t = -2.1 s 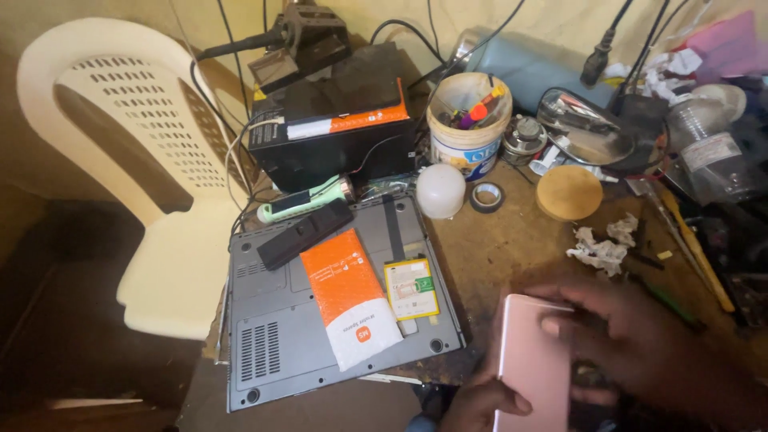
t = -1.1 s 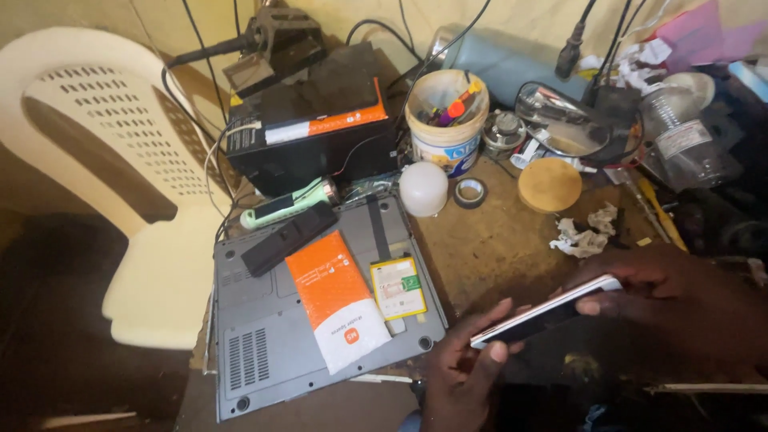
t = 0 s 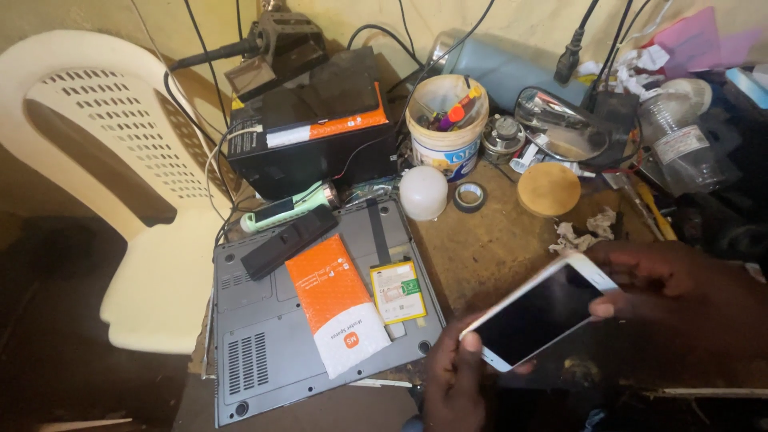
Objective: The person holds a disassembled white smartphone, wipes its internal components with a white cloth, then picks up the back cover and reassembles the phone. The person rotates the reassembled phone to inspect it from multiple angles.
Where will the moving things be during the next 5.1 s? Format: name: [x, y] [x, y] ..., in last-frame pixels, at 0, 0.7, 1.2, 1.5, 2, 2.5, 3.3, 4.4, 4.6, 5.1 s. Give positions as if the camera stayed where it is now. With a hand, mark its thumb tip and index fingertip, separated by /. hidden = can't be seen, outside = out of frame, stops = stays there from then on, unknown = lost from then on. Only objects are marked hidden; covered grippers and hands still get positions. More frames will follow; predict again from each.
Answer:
white and rose-gold smartphone: [542, 312] [535, 344] [532, 350] [561, 300] [545, 312] [551, 336] [534, 346] [542, 337] [539, 336] [528, 326]
left hand: [474, 336]/[495, 319] [514, 364]/[533, 327] [515, 368]/[535, 340] [485, 343]/[503, 311] [488, 355]/[499, 322] [488, 348]/[515, 313] [511, 366]/[515, 329] [509, 370]/[509, 337] [501, 380]/[519, 343] [498, 354]/[495, 344]
right hand: [593, 305]/[563, 296] [549, 352]/[524, 323] [525, 340]/[518, 347] [604, 257]/[591, 251] [593, 281]/[573, 277] [585, 345]/[567, 322] [542, 361]/[528, 336] [566, 344]/[561, 341] [572, 341]/[573, 343] [558, 316]/[547, 311]

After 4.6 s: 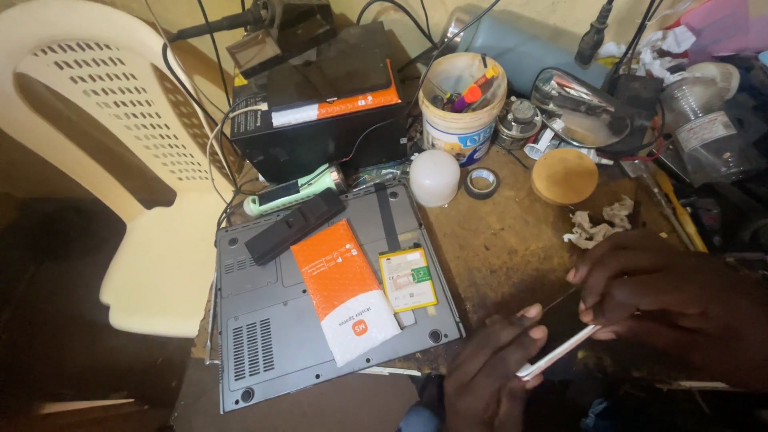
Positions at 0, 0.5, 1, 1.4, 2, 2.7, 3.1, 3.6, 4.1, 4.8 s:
white and rose-gold smartphone: [562, 326] [546, 316] [541, 320] [546, 321] [546, 334] [521, 332] [529, 342] [522, 350] [509, 354] [581, 347]
left hand: [523, 373]/[541, 334] [517, 344]/[514, 334] [519, 351]/[519, 335] [520, 357]/[529, 350] [516, 364]/[539, 330] [512, 363]/[530, 332] [516, 367]/[537, 339] [515, 376]/[534, 337] [503, 376]/[528, 334] [534, 374]/[559, 340]
right hand: [596, 332]/[596, 334] [577, 306]/[563, 301] [576, 358]/[558, 342] [582, 361]/[577, 365] [598, 367]/[603, 364] [542, 404]/[528, 376] [539, 402]/[539, 367] [540, 398]/[525, 382] [540, 389]/[530, 388] [654, 367]/[638, 359]

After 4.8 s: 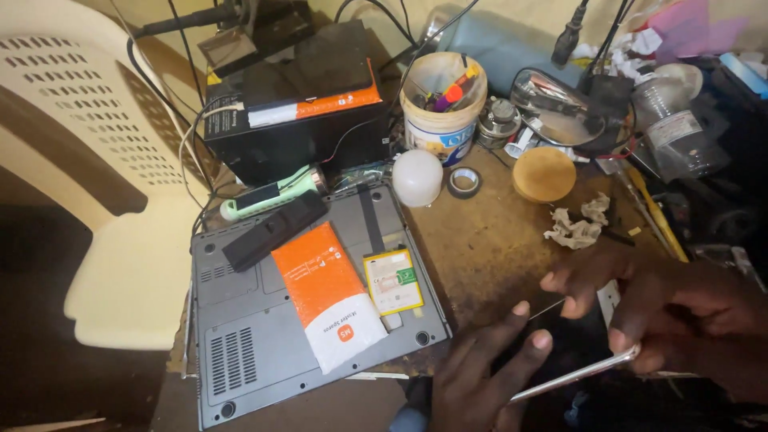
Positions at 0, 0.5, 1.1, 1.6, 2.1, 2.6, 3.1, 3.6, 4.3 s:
white and rose-gold smartphone: [566, 343] [559, 337] [549, 343] [548, 301] [536, 300] [552, 332] [549, 354] [563, 363] [549, 366]
left hand: [520, 372]/[544, 337] [518, 366]/[537, 332] [525, 370]/[535, 328] [502, 363]/[509, 298] [507, 364]/[517, 324] [549, 403]/[525, 325] [522, 379]/[535, 341] [533, 371]/[545, 349] [548, 384]/[550, 368]
right hand: [638, 360]/[622, 353] [627, 351]/[611, 347] [591, 343]/[578, 344] [600, 263]/[586, 247] [578, 272]/[539, 239] [543, 297]/[523, 290] [510, 305]/[491, 296] [576, 405]/[563, 376] [566, 406]/[568, 392]

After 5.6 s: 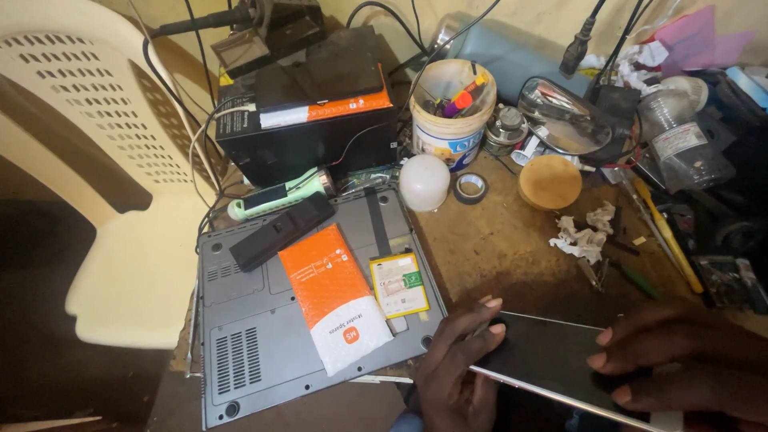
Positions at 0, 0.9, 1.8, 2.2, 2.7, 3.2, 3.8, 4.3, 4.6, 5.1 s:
white and rose-gold smartphone: [570, 366] [570, 344] [573, 321] [580, 326] [547, 321] [553, 344] [535, 368] [535, 364] [536, 365] [541, 346]
left hand: [491, 346]/[503, 330] [494, 353]/[490, 336] [506, 384]/[489, 333] [509, 388]/[495, 340] [477, 337]/[478, 311] [492, 373]/[486, 352] [479, 378]/[477, 364] [488, 374]/[480, 360] [489, 376]/[480, 363] [474, 359]/[480, 343]
right hand: [682, 426]/[615, 398] [666, 374]/[644, 355] [694, 363]/[652, 339] [684, 370]/[653, 343] [594, 286]/[582, 269] [636, 359]/[573, 340] [557, 402]/[542, 367] [553, 408]/[525, 360] [565, 416]/[538, 373] [565, 365]/[552, 348]

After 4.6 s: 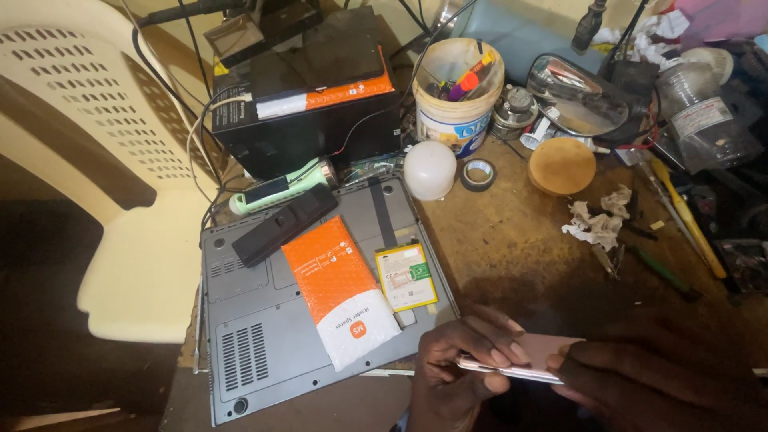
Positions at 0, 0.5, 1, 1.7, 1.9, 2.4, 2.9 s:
white and rose-gold smartphone: [554, 364] [560, 345] [560, 335] [488, 339] [488, 342] [484, 336] [496, 336]
left hand: [506, 378]/[495, 363] [489, 361]/[495, 343] [488, 349]/[469, 309] [490, 327]/[448, 269] [493, 331]/[454, 278] [494, 328]/[441, 273] [530, 363]/[442, 278]
right hand: [586, 415]/[556, 370] [585, 363]/[571, 345] [582, 351]/[568, 331] [599, 378]/[566, 328] [632, 376]/[595, 326] [551, 412]/[505, 357] [555, 405]/[528, 381]

